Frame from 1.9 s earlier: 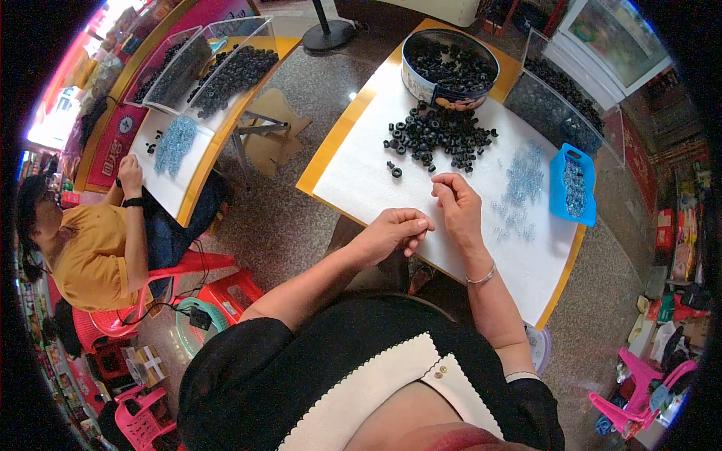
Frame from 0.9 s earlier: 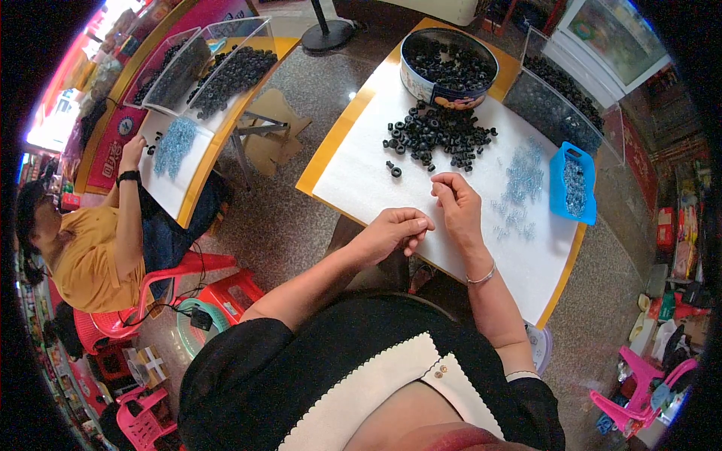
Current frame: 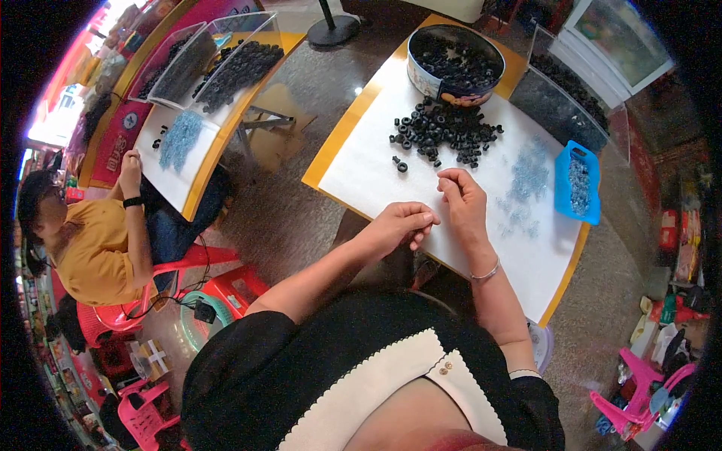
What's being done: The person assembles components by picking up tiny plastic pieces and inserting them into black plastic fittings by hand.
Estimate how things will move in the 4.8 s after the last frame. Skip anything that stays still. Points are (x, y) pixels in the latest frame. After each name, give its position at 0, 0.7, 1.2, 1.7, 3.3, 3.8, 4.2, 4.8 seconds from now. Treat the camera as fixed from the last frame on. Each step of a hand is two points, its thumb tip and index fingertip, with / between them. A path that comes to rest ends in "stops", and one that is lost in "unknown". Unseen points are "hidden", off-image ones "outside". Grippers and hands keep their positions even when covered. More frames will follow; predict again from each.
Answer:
black plastic fitting: hidden hidden (438, 114) (440, 128) (434, 213) (437, 212) (438, 210) (442, 219)
tiny translucent blue plastic piece: hidden hidden hidden hidden (523, 222) (520, 220) (443, 208) (443, 220)
left hand: (431, 215)/(437, 225) (414, 166)/(415, 166) (437, 121)/(435, 112) (432, 121)/(441, 120) (428, 210)/(435, 204) (429, 206)/(437, 202) (432, 206)/(440, 201) (437, 217)/(445, 212)
right hand: (444, 180)/(439, 175) (444, 180)/(438, 176) (442, 180)/(438, 176) (444, 180)/(438, 176) (526, 231)/(529, 226) (520, 225)/(521, 220) (449, 214)/(449, 209) (445, 225)/(449, 223)

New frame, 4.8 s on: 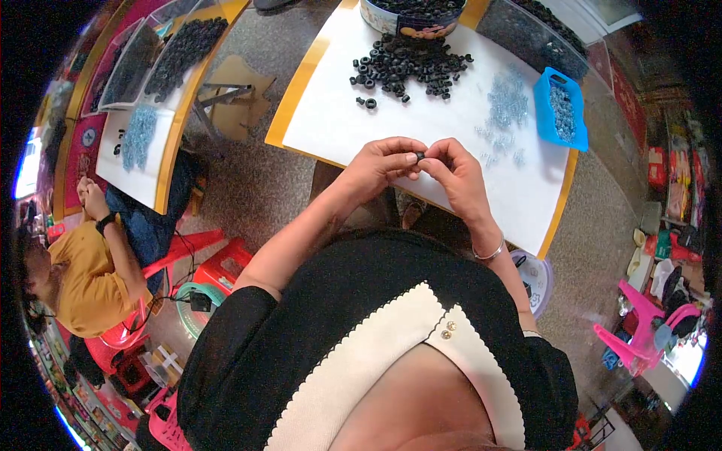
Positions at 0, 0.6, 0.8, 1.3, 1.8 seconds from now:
black plastic fitting: (420, 157) (400, 133) (391, 126) stops
tiny translucent blue plastic piece: (422, 158) (401, 132) (392, 125) stops
left hand: (414, 155)/(423, 149) (393, 132)/(402, 125) (383, 124)/(392, 119) stops
right hand: (424, 162)/(428, 160) (433, 130)/(435, 129) (432, 144)/(434, 141) (502, 108)/(501, 105) (484, 137)/(485, 130)

